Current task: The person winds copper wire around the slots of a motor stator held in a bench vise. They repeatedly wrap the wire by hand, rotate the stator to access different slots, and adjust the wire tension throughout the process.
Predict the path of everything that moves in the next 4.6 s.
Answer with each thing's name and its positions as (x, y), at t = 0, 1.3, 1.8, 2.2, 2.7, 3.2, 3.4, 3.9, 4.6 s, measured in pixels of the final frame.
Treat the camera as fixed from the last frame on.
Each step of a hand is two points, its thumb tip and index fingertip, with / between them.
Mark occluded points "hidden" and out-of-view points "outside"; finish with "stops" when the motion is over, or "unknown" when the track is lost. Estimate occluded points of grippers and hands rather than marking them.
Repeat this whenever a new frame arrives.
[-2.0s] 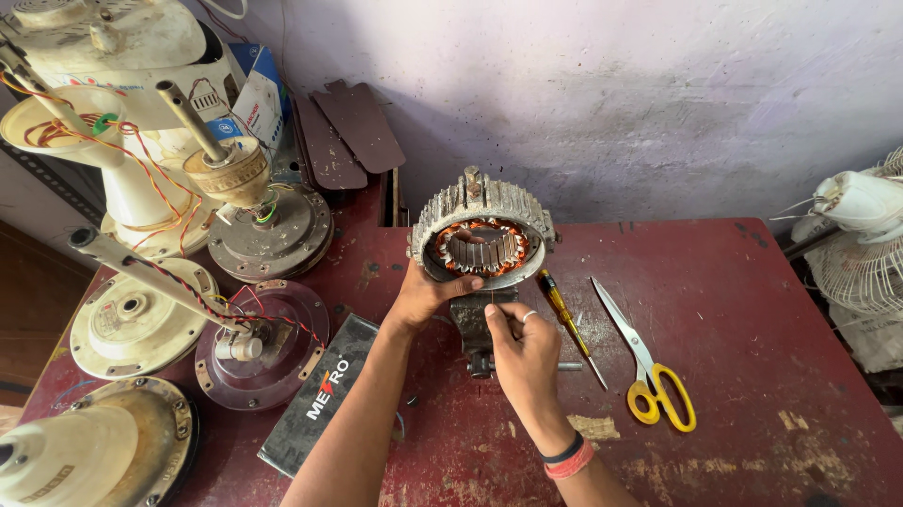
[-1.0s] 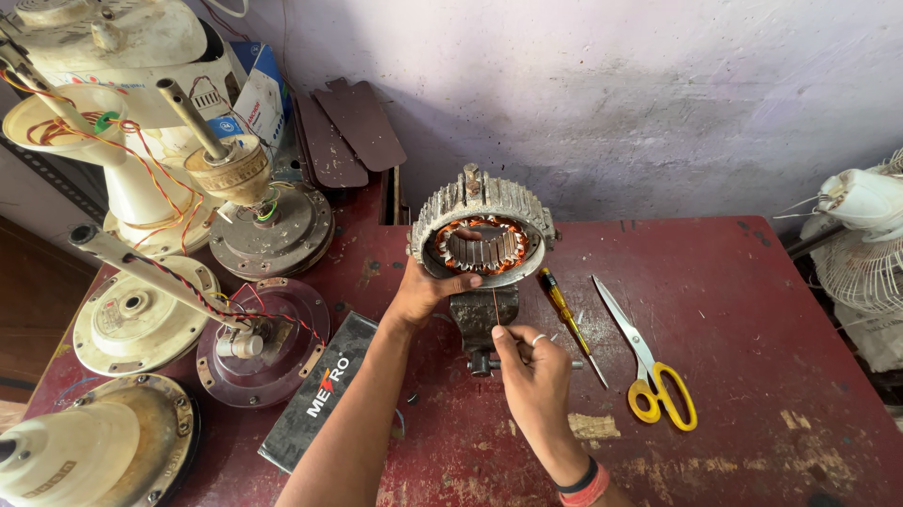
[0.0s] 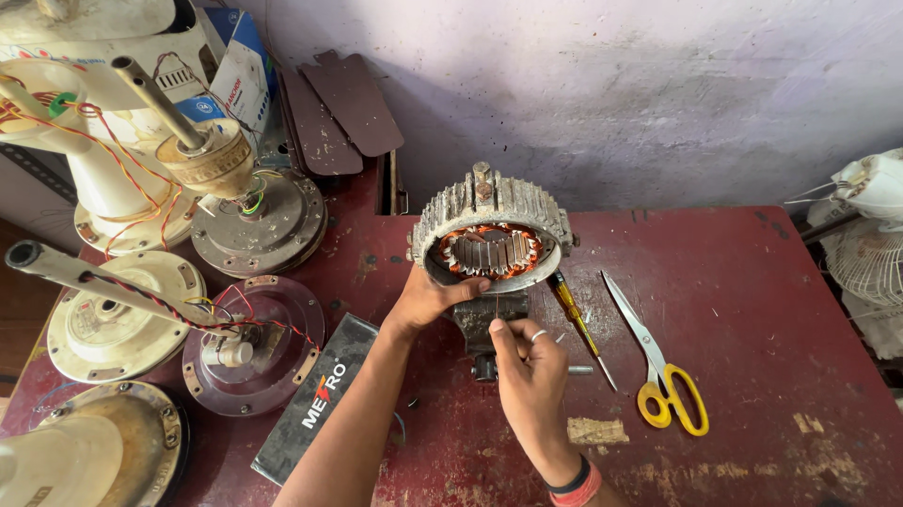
thin copper wire: (498, 307) (504, 320) (498, 321) (500, 314) (487, 297) (487, 264) (489, 262) (487, 265) hidden
left hand: (488, 288)/(480, 241) (492, 289)/(485, 239) (490, 285)/(464, 230) (529, 345)/(519, 346) (487, 314)/(507, 326) (495, 310)/(486, 269) (492, 309)/(485, 271) (487, 305)/(484, 273) (488, 300)/(489, 273)
right hand: (498, 327)/(494, 348) (506, 351)/(505, 375) (520, 346)/(513, 354) (541, 181)/(522, 185) (514, 185)/(492, 192) (514, 195)/(490, 201) (515, 198)/(489, 203) (568, 232)/(519, 212) (504, 289)/(493, 240)

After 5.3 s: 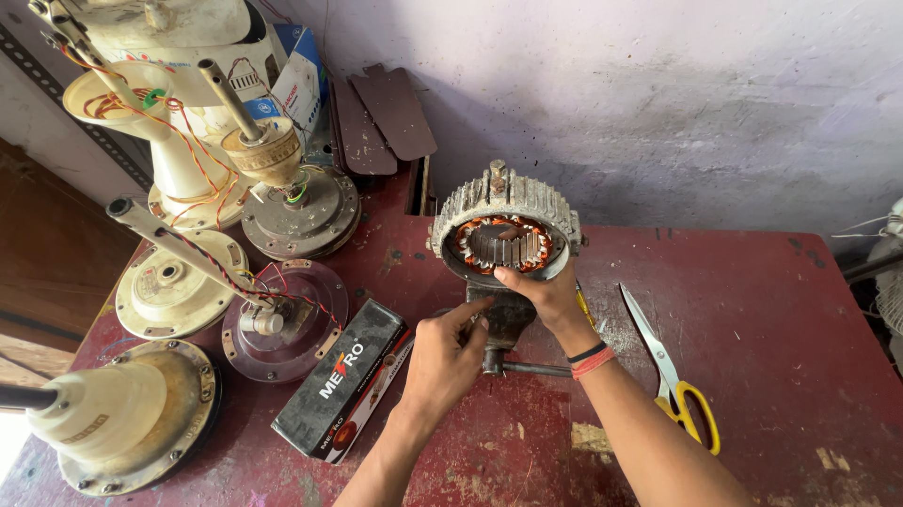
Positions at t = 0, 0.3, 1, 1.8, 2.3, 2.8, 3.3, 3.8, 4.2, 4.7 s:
thin copper wire: hidden hidden hidden (505, 300) (506, 297) (504, 300) (497, 300) (498, 308) (479, 300) (500, 313)
left hand: (480, 322)/(488, 299) (470, 337)/(478, 317) (492, 270)/(461, 213) (487, 283)/(481, 233) (488, 281)/(485, 228) (490, 282)/(485, 230) (488, 279)/(484, 235) (483, 280)/(476, 229) (482, 283)/(480, 236) (493, 281)/(487, 237)
right hand: (499, 273)/(508, 235) (497, 277)/(506, 237) (499, 274)/(505, 229) (500, 284)/(506, 243) (505, 276)/(514, 241) (502, 277)/(510, 245) (489, 313)/(506, 313) (497, 322)/(495, 329) (477, 312)/(492, 309) (494, 339)/(482, 352)

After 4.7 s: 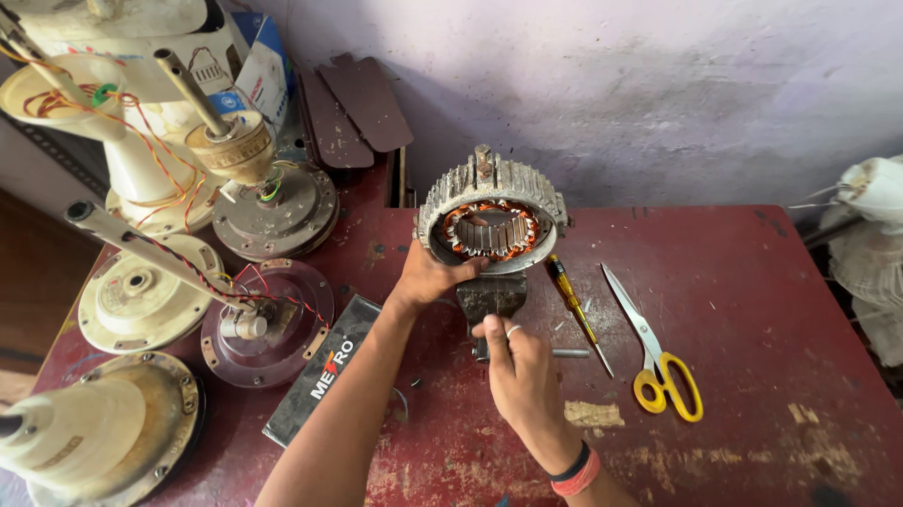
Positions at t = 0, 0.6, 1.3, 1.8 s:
thin copper wire: (495, 299) (491, 337) (484, 270) (490, 328)
right hand: (492, 324)/(479, 339) (473, 475)/(482, 494) (486, 272)/(493, 269) (487, 433)/(483, 436)

